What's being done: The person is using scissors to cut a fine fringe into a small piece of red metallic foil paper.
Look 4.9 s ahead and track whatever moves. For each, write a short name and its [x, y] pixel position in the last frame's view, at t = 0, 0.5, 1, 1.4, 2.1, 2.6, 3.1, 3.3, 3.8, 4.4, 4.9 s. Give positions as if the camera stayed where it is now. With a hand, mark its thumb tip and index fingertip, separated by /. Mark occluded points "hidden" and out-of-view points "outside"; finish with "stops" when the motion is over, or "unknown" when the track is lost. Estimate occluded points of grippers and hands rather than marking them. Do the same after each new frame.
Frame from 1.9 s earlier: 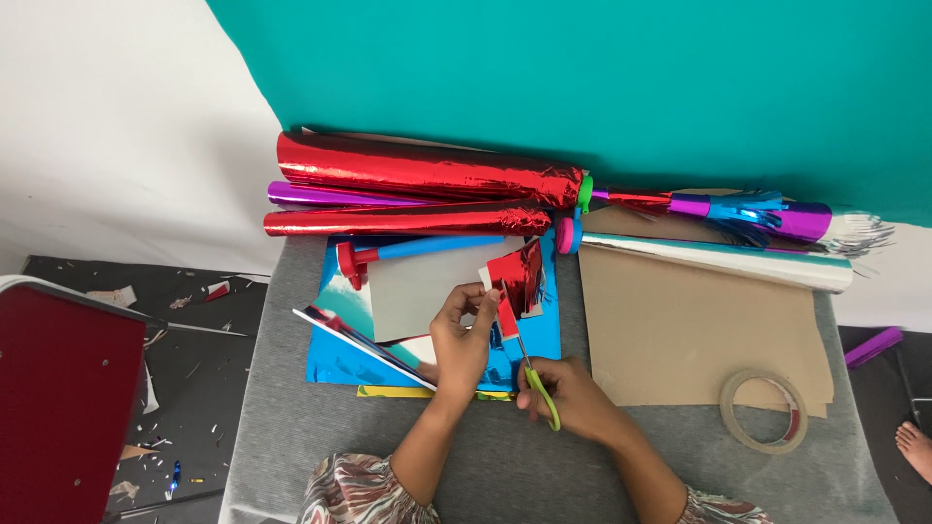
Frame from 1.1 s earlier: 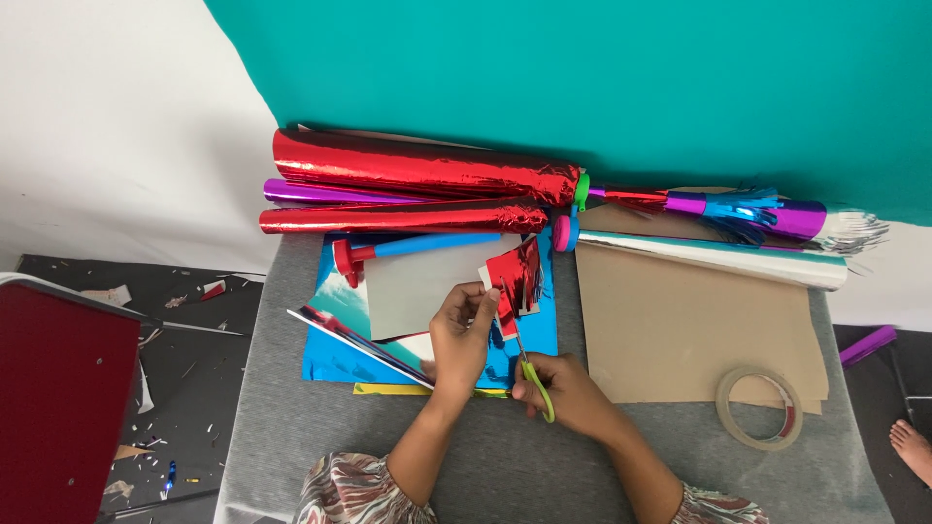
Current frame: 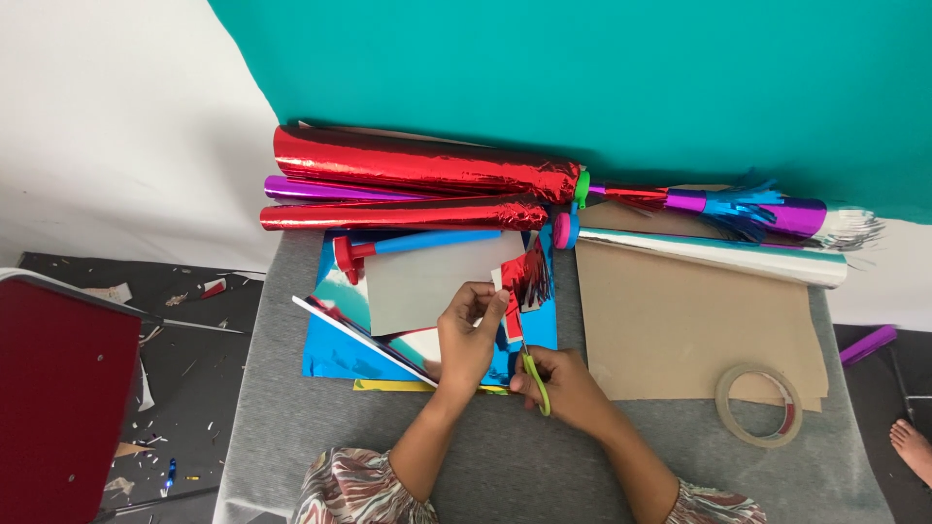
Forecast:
green-handled scissors: [527, 358] [529, 356] [533, 354] [533, 353] [538, 352] [540, 352] [543, 350] [542, 351] [547, 348] [548, 347] [527, 367]
fringed red foil piece with white back: [520, 285] [522, 289] [528, 293] [529, 295] [536, 298] [543, 302] [545, 305] [545, 305] [552, 308] [553, 309] [508, 277]
left hand: [506, 298]/[503, 295] [509, 301]/[507, 297] [515, 303]/[512, 302] [514, 304]/[516, 302] [519, 308]/[522, 306] [524, 312]/[523, 313] [528, 316]/[527, 320] [529, 316]/[527, 319] [533, 321]/[531, 323] [535, 322]/[534, 325] [489, 290]/[491, 288]
right hand: [505, 388]/[518, 388] [508, 381]/[519, 385] [511, 379]/[521, 381] [507, 380]/[523, 380] [508, 379]/[523, 369] [510, 370]/[530, 377] [513, 366]/[527, 370] [514, 365]/[526, 370] [519, 361]/[527, 366] [523, 358]/[530, 367] [511, 398]/[521, 398]

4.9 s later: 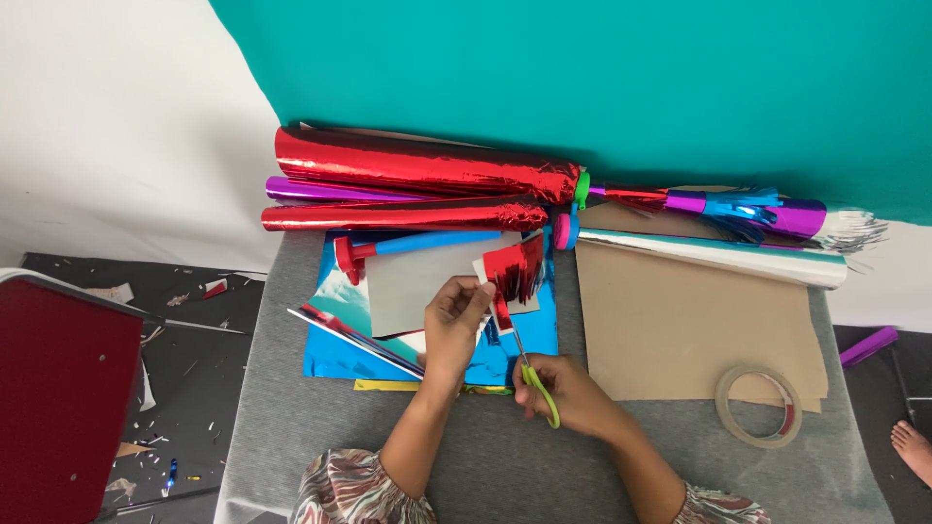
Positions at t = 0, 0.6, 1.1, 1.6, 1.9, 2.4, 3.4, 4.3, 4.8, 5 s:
green-handled scissors: [527, 367] [528, 365] [528, 362] [529, 359] [531, 357] [532, 356] [536, 354] [542, 350] stops
fringed red foil piece with white back: [508, 277] [511, 279] [514, 280] [515, 282] [519, 284] [524, 287] [530, 297] [542, 300] [548, 299] [552, 299]
left hand: [489, 290]/[491, 288] [497, 292]/[498, 293] [498, 293]/[500, 293] [500, 296]/[504, 296] [505, 299]/[507, 300] [510, 302]/[512, 302] [519, 309]/[519, 306] [531, 310]/[520, 303] [535, 313]/[525, 307] [539, 317]/[527, 311]
right hand: [511, 398]/[521, 398] [507, 392]/[520, 396] [506, 392]/[519, 392] [507, 387]/[520, 389] [507, 385]/[520, 388] [510, 381]/[521, 385] [511, 376]/[523, 378] [517, 364]/[531, 375] [522, 358]/[532, 372] [525, 355]/[534, 372]

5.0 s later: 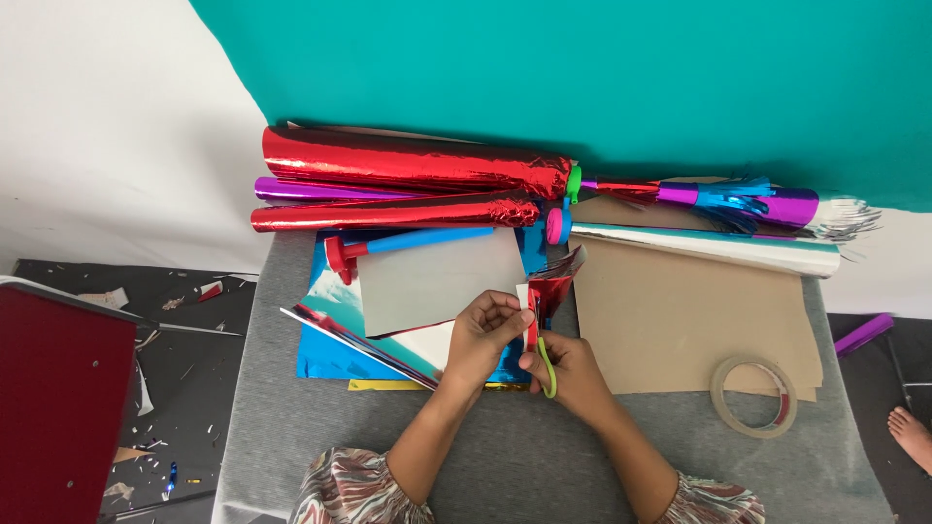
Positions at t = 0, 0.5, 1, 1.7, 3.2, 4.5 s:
green-handled scissors: [540, 344] [542, 342] [526, 355] [520, 362] [525, 355] [536, 347]
fringed red foil piece with white back: [545, 295] [546, 297] [516, 281] [508, 275] [514, 278] [526, 280]
left hand: [532, 314]/[520, 308] [533, 316]/[523, 310] [500, 292]/[489, 288] [493, 291]/[483, 282] [501, 289]/[491, 290] [514, 295]/[507, 287]
right hand: [519, 353]/[528, 370] [520, 353]/[533, 371] [515, 376]/[521, 386] [506, 383]/[514, 395] [503, 373]/[518, 385] [510, 362]/[532, 376]

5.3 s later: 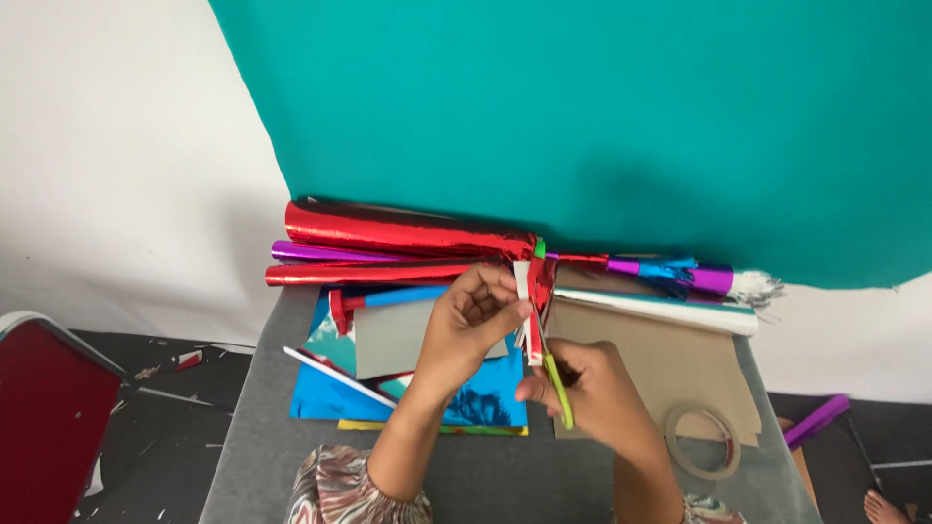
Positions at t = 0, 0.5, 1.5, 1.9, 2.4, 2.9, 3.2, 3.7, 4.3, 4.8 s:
green-handled scissors: [549, 361] [553, 353] [558, 342] [558, 347] [644, 318] [627, 317] [622, 319] [685, 310] [630, 347] [546, 365]
fringed red foil piece with white back: [533, 298] [542, 296] [551, 298] [548, 302] [539, 309] [558, 339] [553, 345] [524, 293] [540, 301] [514, 277]
left hand: [524, 312]/[517, 289] [532, 309]/[525, 287] [544, 316]/[541, 283] [542, 308]/[537, 281] [533, 309]/[541, 288] [522, 335]/[533, 320] [546, 330]/[549, 321] [500, 274]/[504, 273] [480, 262]/[488, 265] [496, 270]/[500, 255]
right hand: [515, 399]/[539, 389] [520, 383]/[535, 380] [526, 365]/[539, 369] [537, 372]/[540, 372] [578, 307]/[615, 270] [583, 336]/[596, 315] [580, 337]/[588, 316] [632, 308]/[649, 298] [608, 353]/[601, 328] [523, 409]/[519, 380]

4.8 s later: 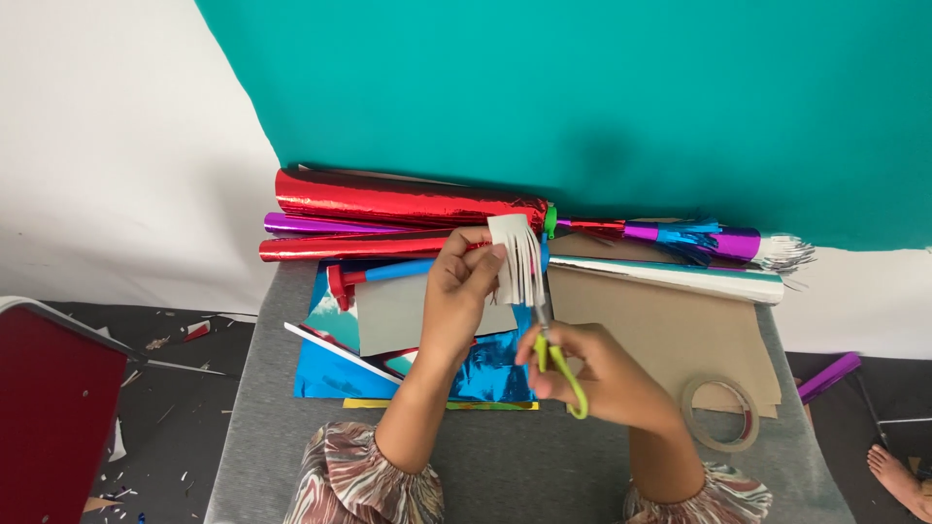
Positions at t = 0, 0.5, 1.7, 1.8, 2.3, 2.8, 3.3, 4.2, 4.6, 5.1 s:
green-handled scissors: [548, 346] [530, 344] [529, 345] [530, 344] [529, 339] [534, 335] [536, 329] [544, 324] [548, 325] [554, 332]
fringed red foil piece with white back: [514, 258] [506, 268] [505, 269] [507, 269] [508, 269] [511, 270] [517, 271] [530, 274] [535, 274] [540, 281]
left hand: [496, 251]/[499, 235] [503, 253]/[497, 244] [491, 254]/[470, 227] [494, 253]/[473, 227] [491, 254]/[471, 227] [500, 255]/[474, 229] [510, 257]/[476, 223] [526, 268]/[487, 223] [530, 277]/[491, 223] [533, 286]/[494, 222]
right hand: [524, 391]/[519, 363] [511, 366]/[526, 382] [511, 368]/[519, 383] [511, 367]/[522, 382] [512, 367]/[516, 375] [514, 365]/[525, 372] [513, 351]/[525, 364] [521, 348]/[534, 359] stops

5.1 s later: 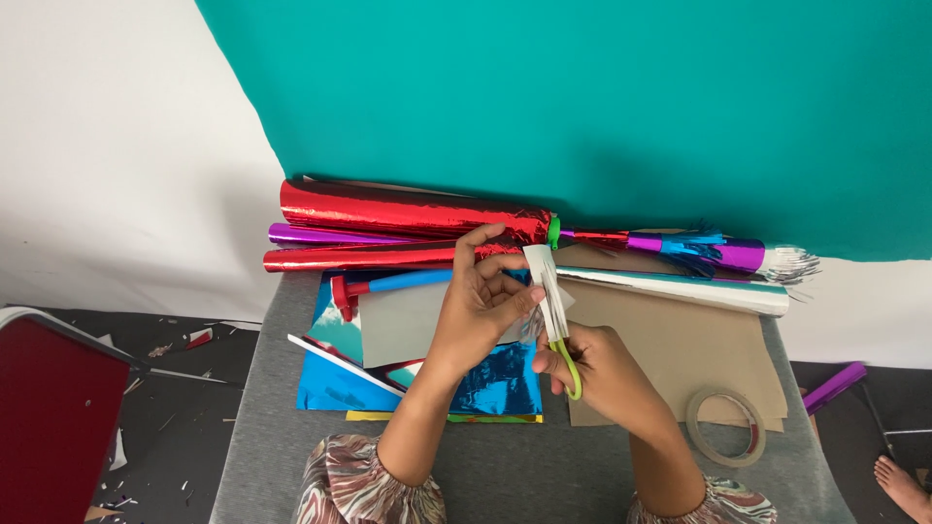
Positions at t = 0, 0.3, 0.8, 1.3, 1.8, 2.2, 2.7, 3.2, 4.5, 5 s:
green-handled scissors: [559, 339] [560, 339] [562, 337] [562, 342] [552, 379] [549, 373] [551, 367] [549, 364] [545, 354] [545, 352]
fringed red foil piece with white back: [546, 288] [550, 294] [552, 295] [555, 296] [524, 268] [520, 268] [526, 272] [522, 269] [525, 275] [529, 277]
left hand: [539, 294]/[500, 228] [542, 301]/[503, 230] [543, 304]/[507, 231] [545, 312]/[550, 275] [507, 286]/[507, 241] [510, 294]/[513, 245] [514, 299]/[521, 247] [510, 297]/[514, 245] [514, 303]/[521, 251] [520, 305]/[525, 252]
right hand: [531, 357]/[544, 367] [531, 355]/[545, 369] [534, 353]/[549, 367] [529, 354]/[547, 369] [535, 420]/[546, 416] [532, 419]/[540, 408] [527, 405]/[539, 401] [528, 398]/[538, 400] [525, 379]/[534, 387] [527, 378]/[531, 380]

